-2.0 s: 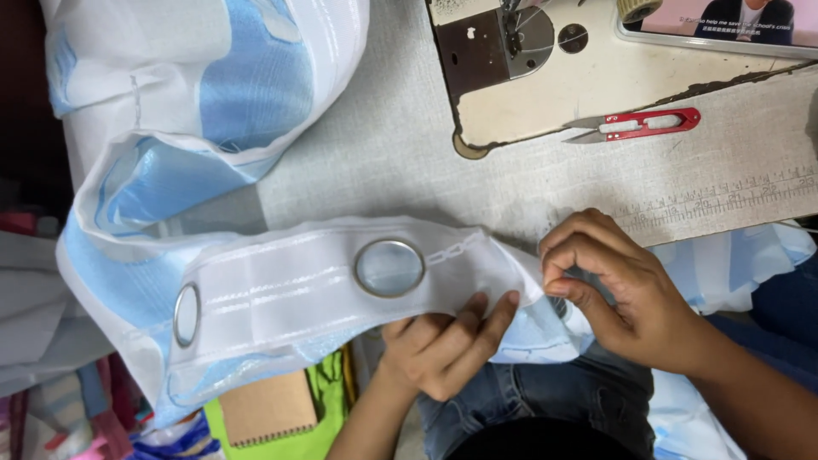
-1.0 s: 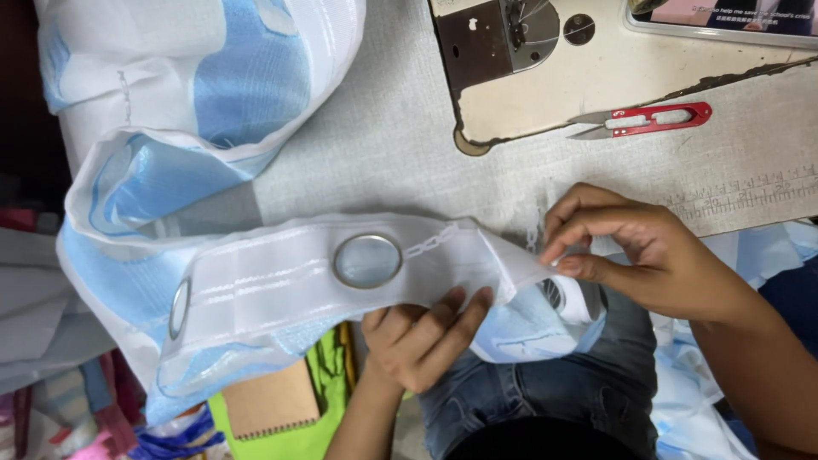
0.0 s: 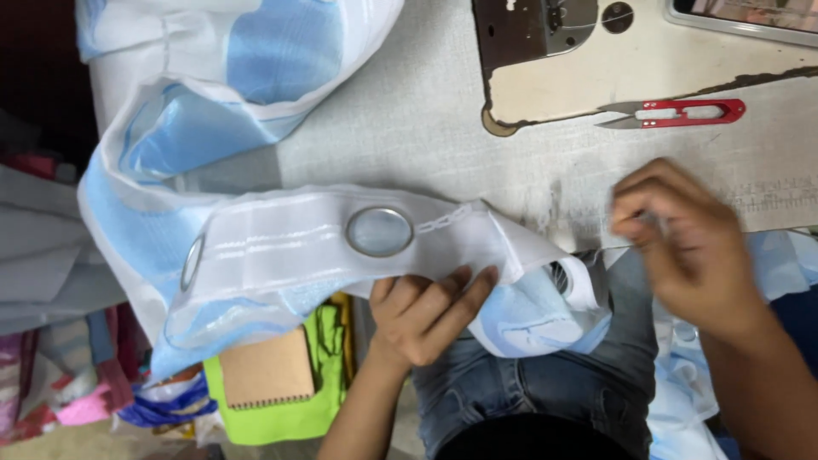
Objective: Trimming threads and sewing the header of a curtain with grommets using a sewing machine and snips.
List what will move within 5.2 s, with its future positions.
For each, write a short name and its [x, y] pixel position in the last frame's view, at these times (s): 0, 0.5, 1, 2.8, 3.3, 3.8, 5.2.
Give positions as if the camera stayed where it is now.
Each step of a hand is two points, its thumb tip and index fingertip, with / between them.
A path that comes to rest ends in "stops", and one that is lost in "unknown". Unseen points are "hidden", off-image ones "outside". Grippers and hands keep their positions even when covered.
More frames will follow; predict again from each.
blue and white grommet curtain: [262, 217] [266, 348] [287, 355] [631, 226] [592, 224] [558, 218] [569, 188]
red thread snips: [674, 114] [674, 114] [674, 114] [674, 114] [674, 114] [798, 82] [808, 91]
left hand: [471, 278]/[492, 267] outside outside [527, 175]/[594, 105] [572, 192]/[579, 110] [569, 188]/[578, 98] [533, 83]/[579, 8]
right hand: [618, 212]/[614, 233] [554, 372]/[484, 327] [589, 425]/[591, 397] unknown

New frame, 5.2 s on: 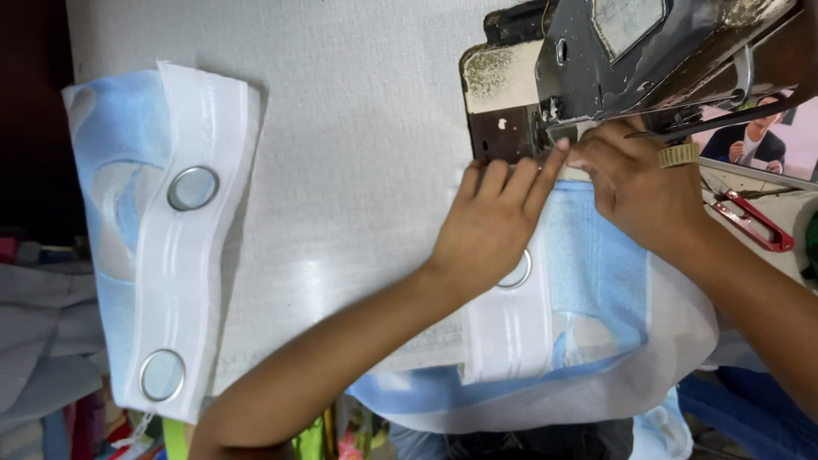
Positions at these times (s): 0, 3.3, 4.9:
blue and white grommet curtain: [556, 287] [586, 295] [573, 296]
left hand: [521, 197]/[561, 146] [584, 277]/[554, 187] [578, 280]/[543, 183]
right hand: [601, 156]/[574, 155] [775, 143]/outside [817, 108]/[801, 139]

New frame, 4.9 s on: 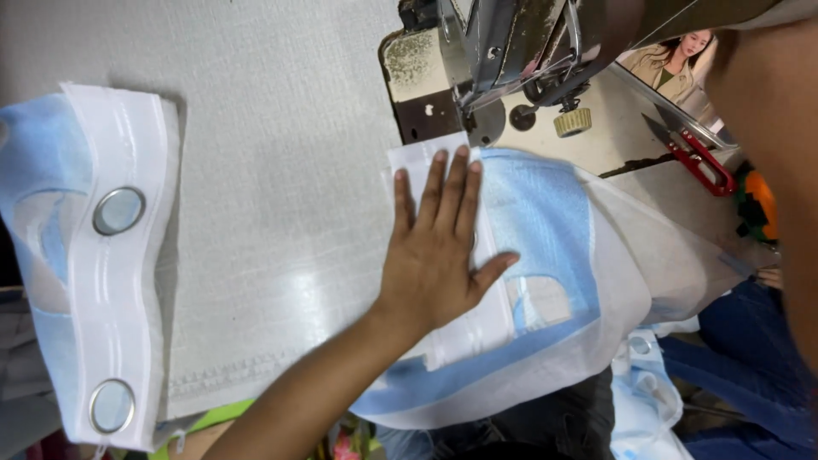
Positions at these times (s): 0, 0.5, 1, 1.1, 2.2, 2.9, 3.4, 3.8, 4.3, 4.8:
red thread snips: [691, 153] [691, 153] [691, 153] [691, 153] [691, 153] [691, 153] [691, 153] [691, 153] [667, 167] hidden

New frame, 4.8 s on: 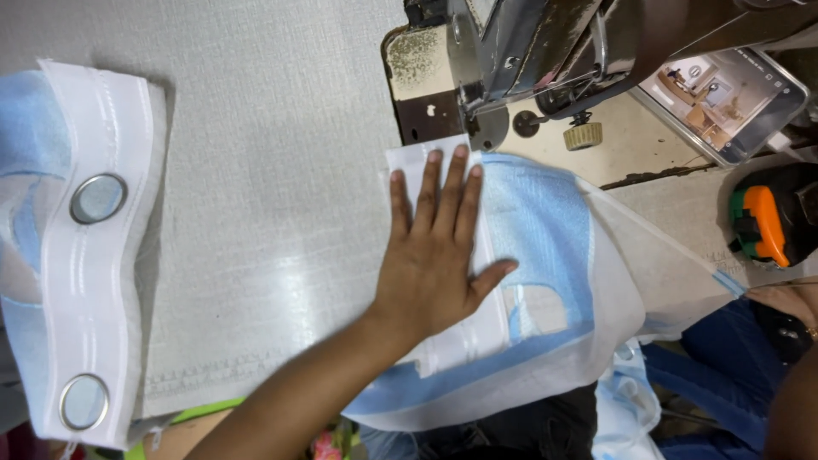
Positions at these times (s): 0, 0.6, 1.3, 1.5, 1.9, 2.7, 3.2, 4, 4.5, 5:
blue and white grommet curtain: [521, 281] [506, 293] [504, 277] [502, 270] [494, 256] [489, 253] [487, 251] [486, 263] [517, 266] [506, 274]
left hand: [521, 264]/[479, 168] [519, 277]/[469, 171] [480, 290]/[470, 171] [482, 296]/[466, 157] [477, 288]/[456, 139] [479, 258]/[461, 163] [473, 231]/[464, 159] [467, 203]/[453, 130] [480, 254]/[459, 175] [474, 354]/[438, 303]
right hand: [768, 172]/[760, 170] [497, 234]/[480, 175] [489, 252]/[475, 157] [489, 249]/[476, 154] [483, 238]/[473, 142] [488, 242]/[471, 169] [489, 235]/[473, 168] [486, 249]/[465, 194] [584, 325]/[571, 288] [580, 323]/[574, 290]

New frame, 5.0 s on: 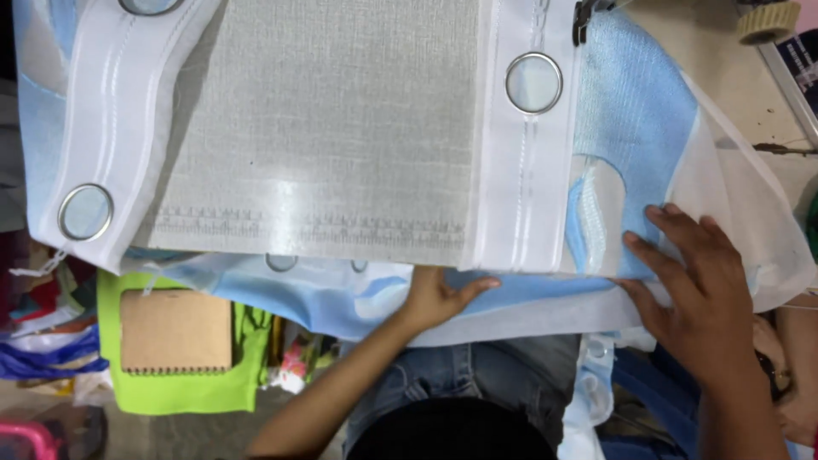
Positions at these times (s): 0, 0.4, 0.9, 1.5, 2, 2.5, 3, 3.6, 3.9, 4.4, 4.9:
blue and white grommet curtain: [556, 211] [568, 215] [591, 223] [565, 200] [577, 180] [568, 163] [562, 143] [562, 127] [576, 127] [572, 97] [574, 78]
left hand: [495, 286]/[470, 229] [513, 346]/[505, 285] [549, 360]/[531, 324] [507, 360]/[496, 374] [470, 378]/[442, 371] [561, 122]/[563, 88] [559, 101]/[551, 69] [568, 52]/[554, 14] [541, 97]/[552, 108] [534, 139]/[557, 75] [547, 118]/[576, 23]
right hand: [620, 276]/[630, 239] [668, 284]/[665, 283] [711, 273]/[707, 269] [570, 212]/[600, 140] [540, 268]/[557, 247] [525, 277]/[537, 268] [537, 271]/[544, 254] [541, 231]/[547, 212] [540, 215]/[550, 186] [549, 186]/[552, 146] [561, 144]/[567, 101]

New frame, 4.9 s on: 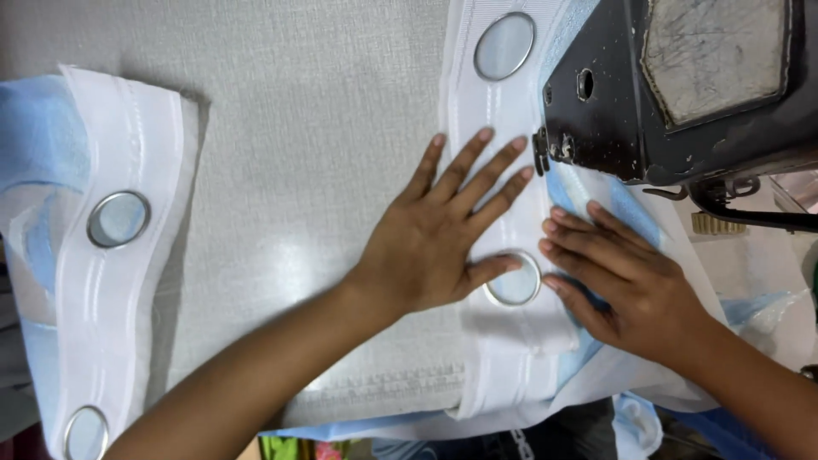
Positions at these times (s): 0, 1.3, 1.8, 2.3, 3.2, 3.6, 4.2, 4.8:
blue and white grommet curtain: [543, 224] [579, 302] [562, 312] [569, 294] [591, 299] [588, 284] [572, 276] [562, 248]
left hand: [526, 267]/[533, 171] outside/[550, 411] outside/[541, 428] outside/[543, 415] [569, 384]/[583, 343] [566, 329]/[557, 324] [534, 310]/[549, 253] [532, 290]/[548, 272]
right hand: [545, 284]/[542, 247] [694, 415]/[660, 395] [598, 373]/[549, 347] [577, 352]/[561, 344] [590, 375]/[584, 336] [572, 373]/[561, 342] [565, 374]/[557, 339] [556, 344]/[546, 305]

